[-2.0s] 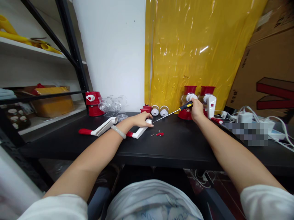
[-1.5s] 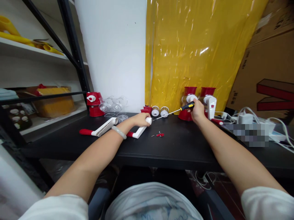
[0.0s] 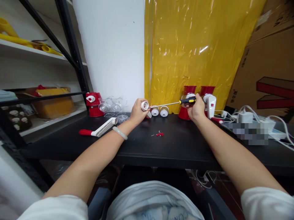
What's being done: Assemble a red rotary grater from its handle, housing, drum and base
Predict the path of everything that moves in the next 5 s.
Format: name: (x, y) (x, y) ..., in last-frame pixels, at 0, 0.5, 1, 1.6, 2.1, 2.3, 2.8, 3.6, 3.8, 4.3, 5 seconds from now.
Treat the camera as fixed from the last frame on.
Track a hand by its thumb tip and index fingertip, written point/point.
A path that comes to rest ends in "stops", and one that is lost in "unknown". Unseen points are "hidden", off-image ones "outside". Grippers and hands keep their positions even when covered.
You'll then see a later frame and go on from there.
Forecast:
black and yellow screwdriver: (179, 103) (179, 103) (179, 103) (179, 102) (179, 102) (179, 102) (177, 103) (175, 107) stops
white crank handle with red grip: (148, 114) (148, 114) (148, 114) (147, 115) (145, 118) (144, 120) (142, 124) (141, 126) stops
left hand: (149, 108)/(146, 102) (152, 108)/(145, 101) (152, 109)/(146, 101) (151, 109)/(146, 102) (149, 108)/(146, 100) (149, 108)/(146, 100) (150, 109)/(146, 103) (151, 113)/(149, 109) stops
right hand: (198, 92)/(194, 97) (197, 92)/(194, 97) (197, 92)/(193, 97) (197, 92)/(193, 97) (196, 92)/(194, 98) (197, 92)/(193, 98) (194, 93)/(192, 98) (187, 97)/(187, 102) (190, 97)/(186, 102) (190, 97)/(185, 103) (189, 99)/(185, 104)

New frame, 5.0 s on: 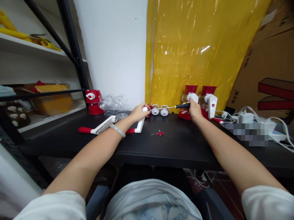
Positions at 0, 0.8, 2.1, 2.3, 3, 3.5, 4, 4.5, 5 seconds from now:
right hand: (190, 99)/(186, 103) (186, 99)/(185, 102) (187, 104)/(185, 103) (187, 102)/(185, 103) (187, 103)/(184, 102) (185, 101)/(185, 101) (184, 100)/(185, 103) (183, 100)/(182, 104) (183, 103)/(181, 104)

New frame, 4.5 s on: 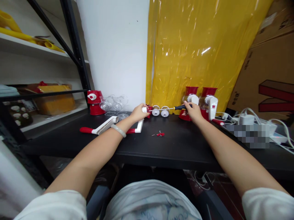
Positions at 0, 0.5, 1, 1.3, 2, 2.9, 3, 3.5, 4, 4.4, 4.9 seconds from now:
right hand: (184, 101)/(183, 106) (183, 105)/(182, 105) (184, 105)/(181, 106) (185, 107)/(183, 106) (182, 104)/(184, 108) (183, 106)/(183, 106) (183, 106)/(183, 106) (181, 104)/(182, 108) (182, 107)/(183, 106) (181, 104)/(183, 106) (185, 103)/(183, 105)

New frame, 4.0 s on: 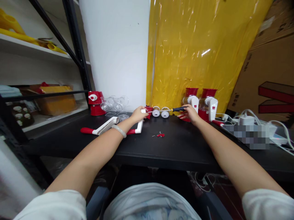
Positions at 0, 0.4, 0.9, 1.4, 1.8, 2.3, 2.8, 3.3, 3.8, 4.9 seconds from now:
black and yellow screwdriver: (172, 110) (172, 110) (172, 110) (172, 109) (172, 109) (173, 109) (170, 112) (172, 109) (175, 103) (175, 104)
white crank handle with red grip: (140, 126) (139, 127) (139, 127) (139, 127) (139, 127) (140, 127) (140, 128) (141, 126) (142, 119) (143, 118)
left hand: (148, 115)/(146, 111) (148, 115)/(146, 111) (148, 115)/(146, 111) (149, 116)/(147, 112) (149, 116)/(146, 112) (149, 116)/(147, 112) (150, 116)/(148, 112) (150, 113)/(148, 110) (148, 105)/(144, 99) (146, 106)/(143, 98)
right hand: (183, 109)/(183, 107) (181, 105)/(183, 107) (185, 104)/(183, 106) (183, 107)/(183, 106) (182, 104)/(184, 107) (184, 106)/(183, 105) (180, 105)/(181, 109) (185, 103)/(184, 106) (192, 98)/(190, 101) (191, 98)/(189, 101)

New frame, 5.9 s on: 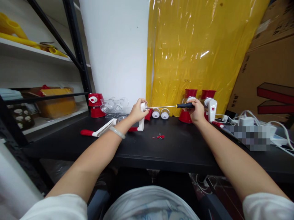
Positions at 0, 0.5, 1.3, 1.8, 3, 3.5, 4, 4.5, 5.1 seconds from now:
right hand: (192, 104)/(190, 103) (190, 105)/(188, 105) (187, 104)/(186, 106) (186, 102)/(184, 106) (184, 104)/(186, 106) (187, 102)/(184, 106) (187, 106)/(185, 105) (186, 106)/(185, 105) (185, 102)/(184, 107)

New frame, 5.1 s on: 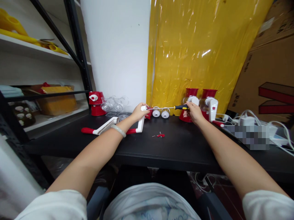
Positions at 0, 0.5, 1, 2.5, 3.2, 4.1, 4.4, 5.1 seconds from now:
right hand: (186, 101)/(185, 106) (188, 101)/(183, 105) (186, 105)/(185, 104) (185, 103)/(184, 107) (186, 106)/(186, 104) (184, 103)/(184, 107) (184, 103)/(184, 108) (186, 107)/(185, 105)

